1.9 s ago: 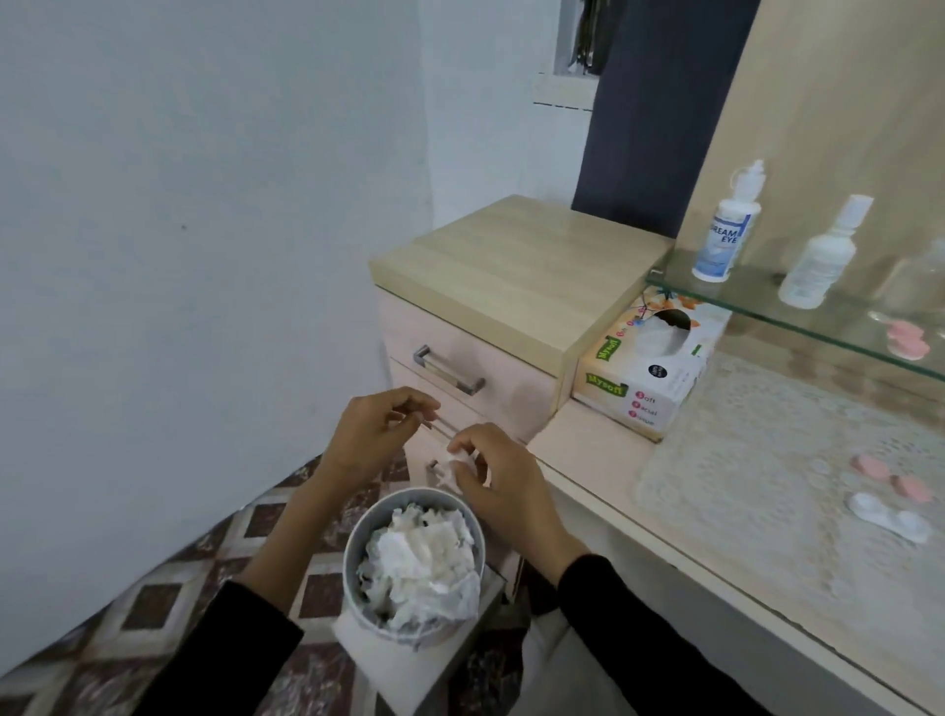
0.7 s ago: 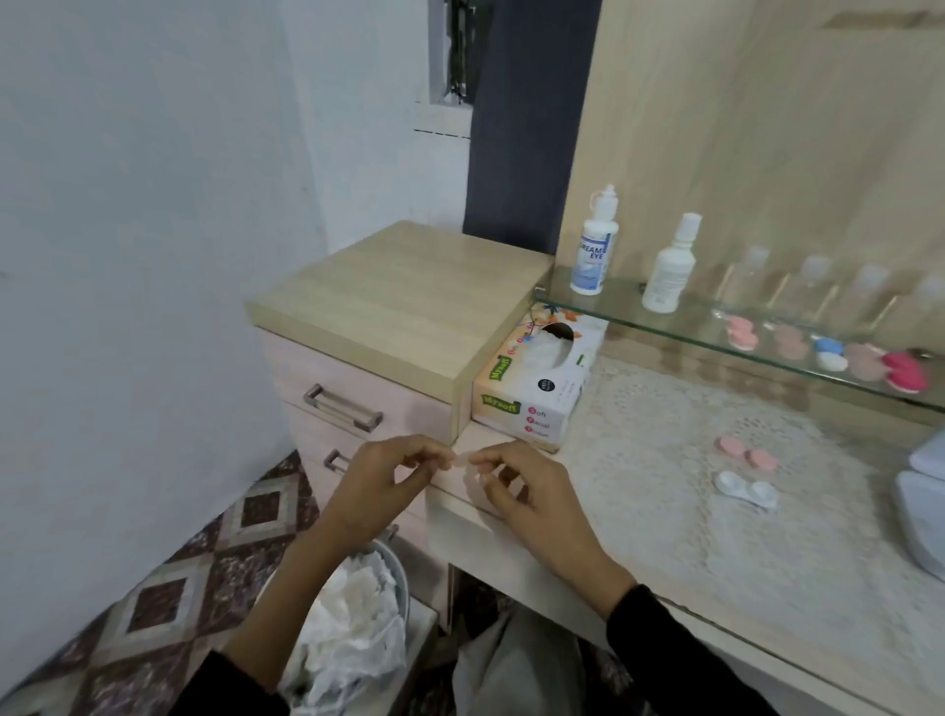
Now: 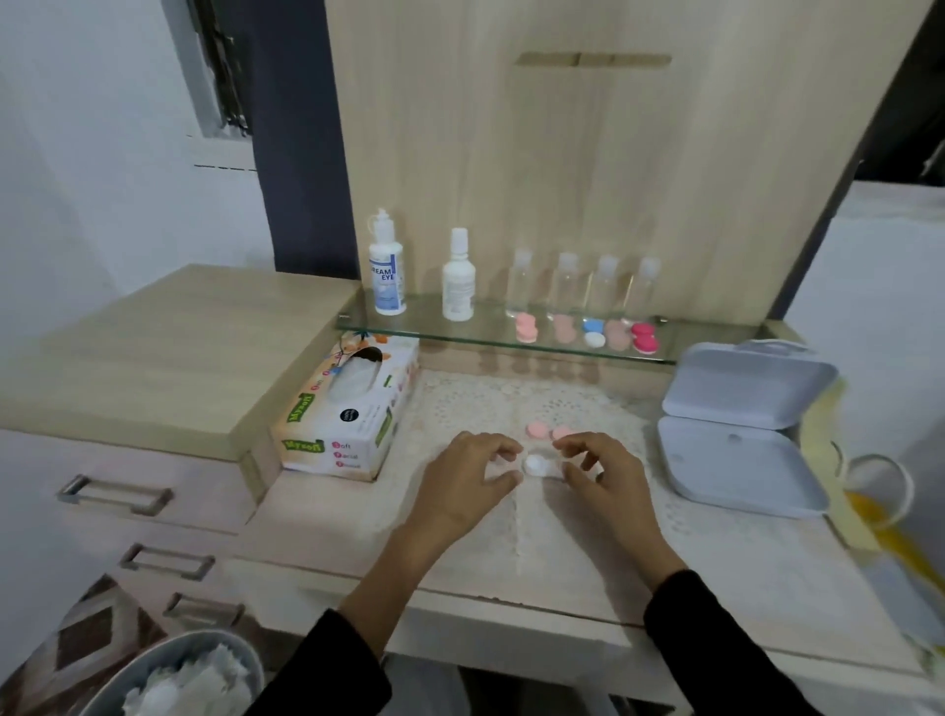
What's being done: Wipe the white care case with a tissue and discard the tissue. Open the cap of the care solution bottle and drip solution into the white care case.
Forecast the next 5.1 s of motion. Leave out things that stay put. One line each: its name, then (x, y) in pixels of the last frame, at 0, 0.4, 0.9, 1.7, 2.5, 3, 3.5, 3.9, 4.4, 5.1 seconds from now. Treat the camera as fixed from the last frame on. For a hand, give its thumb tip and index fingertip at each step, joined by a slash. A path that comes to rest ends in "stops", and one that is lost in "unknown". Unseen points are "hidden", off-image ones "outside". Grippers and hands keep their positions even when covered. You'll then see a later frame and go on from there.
small white solution bottle: (458, 288) (458, 288) (458, 288) (462, 286) (460, 305) (497, 420) (495, 434) stops
white bottle cap: (459, 241) (459, 241) (459, 241) (459, 241) (466, 260) (506, 377) (501, 391) (503, 384) stops
left hand: (520, 471)/(522, 449) (541, 466)/(544, 445) (521, 452)/(528, 433) (472, 308)/(456, 275) (486, 310)/(455, 284) (522, 437)/(493, 394) (525, 449)/(498, 408) stops
right hand: (563, 464)/(554, 448) (556, 469)/(554, 460) (582, 478)/(588, 446) (579, 483)/(591, 440) (578, 484)/(589, 444) (582, 487)/(590, 448) (543, 410)/(548, 391) (477, 386)/(494, 383) (484, 392)/(480, 369) (516, 386)/(491, 400)

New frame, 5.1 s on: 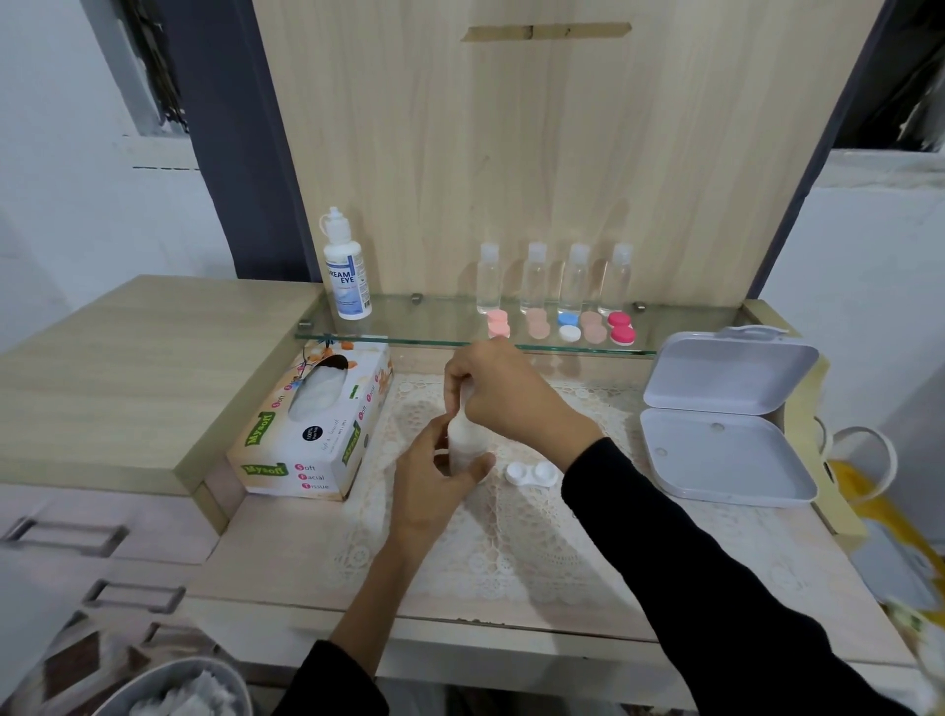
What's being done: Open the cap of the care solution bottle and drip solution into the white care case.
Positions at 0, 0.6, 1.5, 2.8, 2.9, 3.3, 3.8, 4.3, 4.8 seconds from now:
small white solution bottle: (467, 441) (459, 443) (457, 440) (470, 444) (469, 441) (456, 465) (459, 463) (470, 454) (469, 456)
white bottle cap: (467, 391) hidden hidden (488, 425) stops
left hand: (494, 453)/(470, 418) (483, 463)/(468, 421) (480, 450)/(467, 412) (497, 456)/(479, 422) (496, 454)/(478, 416) (482, 502)/(469, 442) (482, 490)/(472, 452) (482, 486)/(473, 432) (485, 484)/(471, 438)
right hand: (483, 393)/(456, 411) (486, 424)/(475, 413) (454, 459)/(459, 420) (535, 478)/(538, 458) stops

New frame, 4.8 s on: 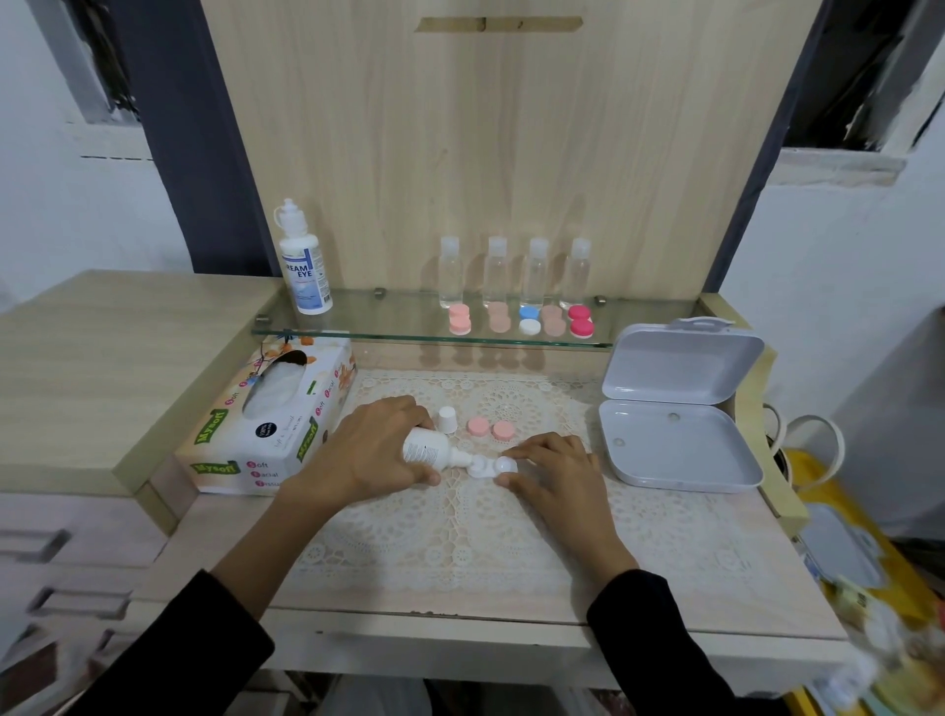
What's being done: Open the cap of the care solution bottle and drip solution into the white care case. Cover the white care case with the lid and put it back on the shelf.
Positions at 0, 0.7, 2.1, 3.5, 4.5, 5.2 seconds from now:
small white solution bottle: (428, 450) (421, 449) (462, 455) (401, 422) (397, 413) (397, 413)
pink lens case lid: (477, 425) (477, 425) (477, 425) (477, 425) (479, 427) (479, 448)
left hand: (444, 477)/(431, 432) (444, 476)/(429, 434) (475, 480)/(460, 437) (429, 429)/(400, 395) (460, 433)/(485, 411) (486, 451)/(490, 434)

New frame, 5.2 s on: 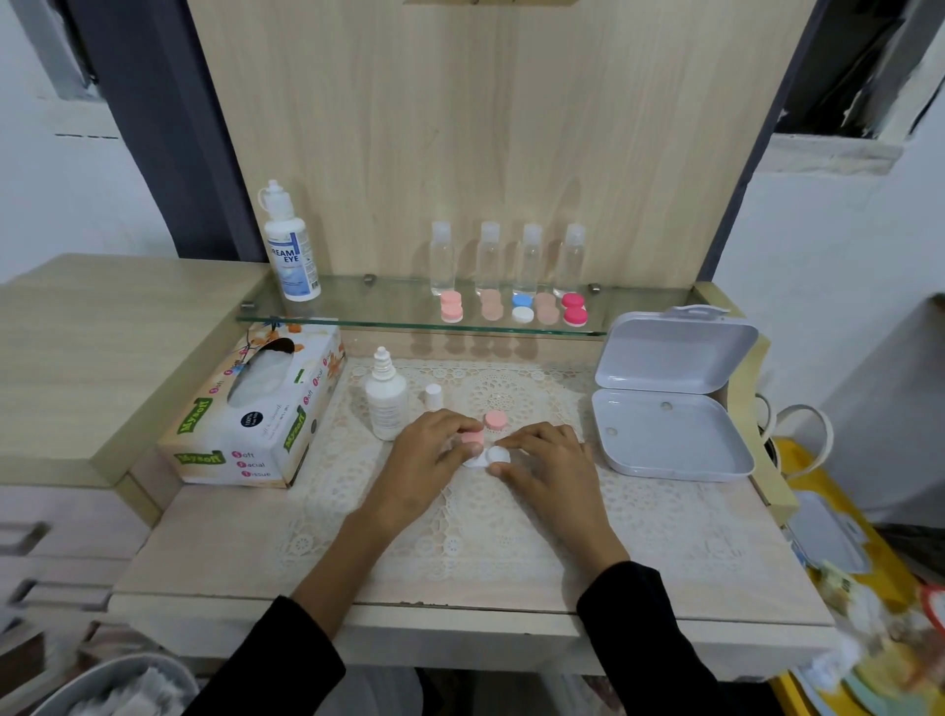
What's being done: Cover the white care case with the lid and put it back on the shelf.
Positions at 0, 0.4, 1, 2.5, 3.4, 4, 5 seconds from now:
pink lens case lid: (495, 419) (495, 419) (495, 419) (495, 419) (495, 419) (495, 419) (500, 450)
left hand: (478, 441)/(482, 423) (478, 454)/(479, 434) stops
right hand: (491, 460)/(493, 443) (490, 458)/(493, 443) (488, 458)/(493, 443) (488, 459)/(492, 445) (489, 459)/(492, 444) (495, 419)/(497, 404) (497, 450)/(492, 447)

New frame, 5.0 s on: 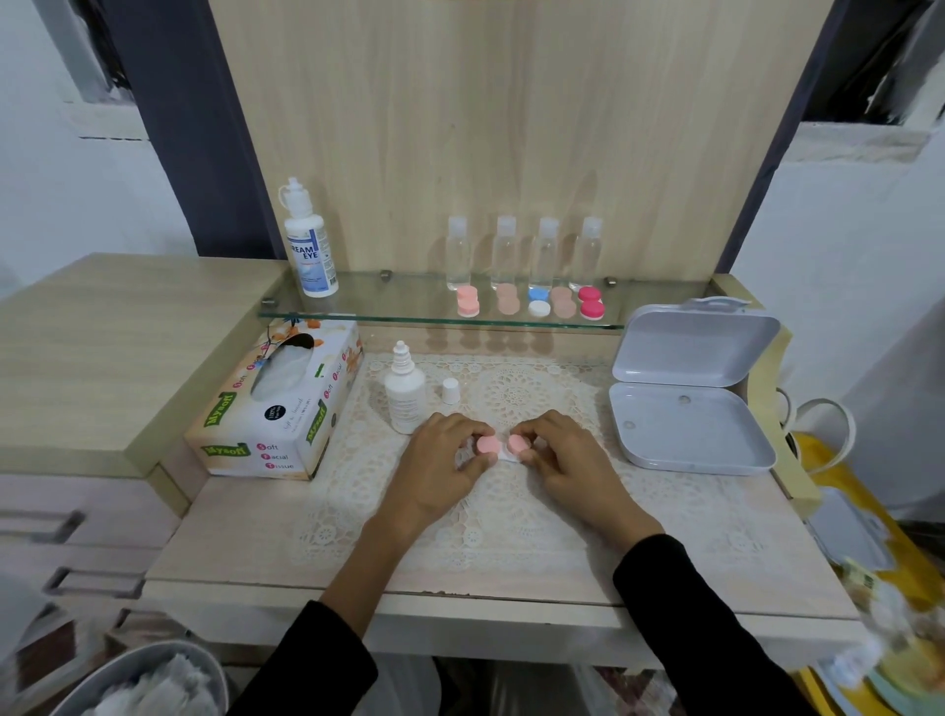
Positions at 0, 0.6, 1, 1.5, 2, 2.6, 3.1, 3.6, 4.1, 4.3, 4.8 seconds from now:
white contact lens case: (503, 452) (502, 453) (502, 452) (502, 453) (500, 451) (499, 451) (501, 444) (492, 389) (441, 300) stops
pink lens case lid: (487, 444) (489, 444) (489, 443) (489, 444) (487, 445) (485, 442) (494, 430) (486, 376) (440, 289) stops
pink lens case lid: (518, 443) (515, 446) (515, 445) (515, 445) (514, 445) (514, 449) (509, 448) (497, 395) (439, 303) stops
left hand: (496, 452)/(492, 428) (496, 452)/(492, 428) (498, 453)/(492, 430) (498, 454)/(493, 430) (496, 455)/(491, 431) (494, 452)/(489, 427) (476, 464)/(467, 430) stops
right hand: (515, 442)/(510, 440) (498, 454)/(516, 438) (503, 454)/(510, 438) (503, 455)/(509, 437) (503, 457)/(520, 448) (508, 465)/(514, 448) (506, 464)/(513, 446) (494, 404)/(504, 397) (442, 305)/(454, 299) (442, 301)/(454, 297) (439, 309)/(464, 293)

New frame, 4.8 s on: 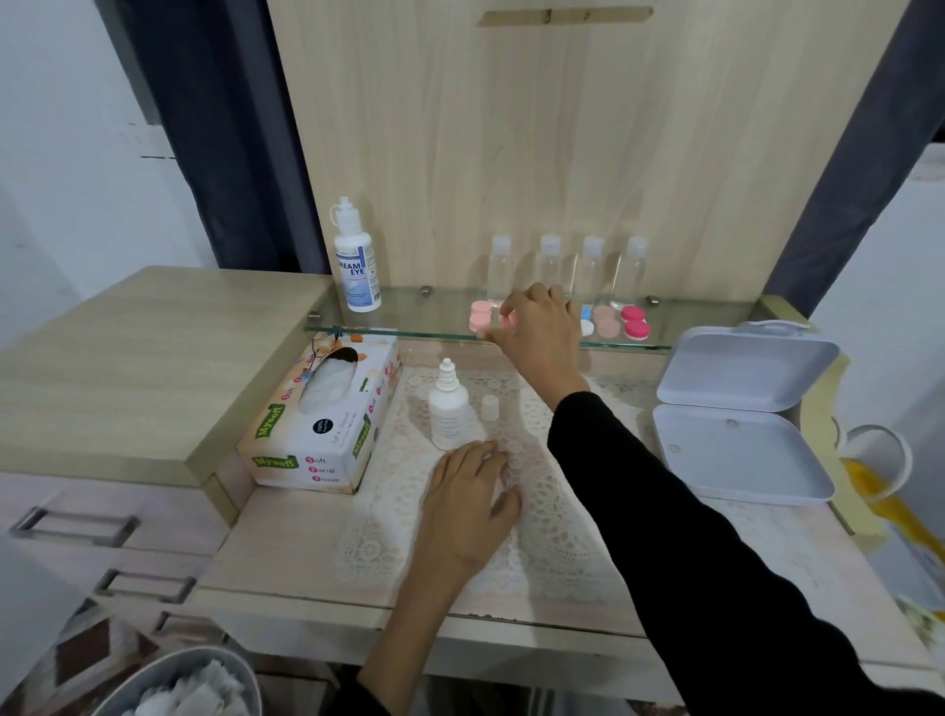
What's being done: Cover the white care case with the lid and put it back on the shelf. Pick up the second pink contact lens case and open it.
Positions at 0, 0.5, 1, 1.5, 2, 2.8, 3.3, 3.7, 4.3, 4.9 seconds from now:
pink-lidded contact lens case: (505, 317) (513, 324) (536, 431) (536, 467) stops
pink lens case lid: hidden (511, 324) (524, 425) (523, 464) (522, 462) (522, 464) (521, 463) (516, 447) (518, 439) (519, 439)
pink lens case lid: hidden hidden (550, 430) (549, 462) stops
left hand: (516, 482)/(506, 451) (516, 484)/(506, 452) (517, 484)/(507, 450) (518, 485)/(515, 448) (524, 476)/(522, 440) (538, 479)/(531, 448) (528, 476)/(527, 442) (521, 455)/(522, 429) (507, 444)/(520, 423) (535, 473)/(524, 450)
right hand: (482, 326)/(506, 311) (514, 323)/(516, 317) (548, 434)/(535, 415) (549, 472)/(532, 452) (542, 474)/(537, 452) (537, 472)/(535, 452) (535, 473)/(535, 450) (537, 473)/(537, 452) (539, 474)/(537, 453) (529, 472)/(549, 455)

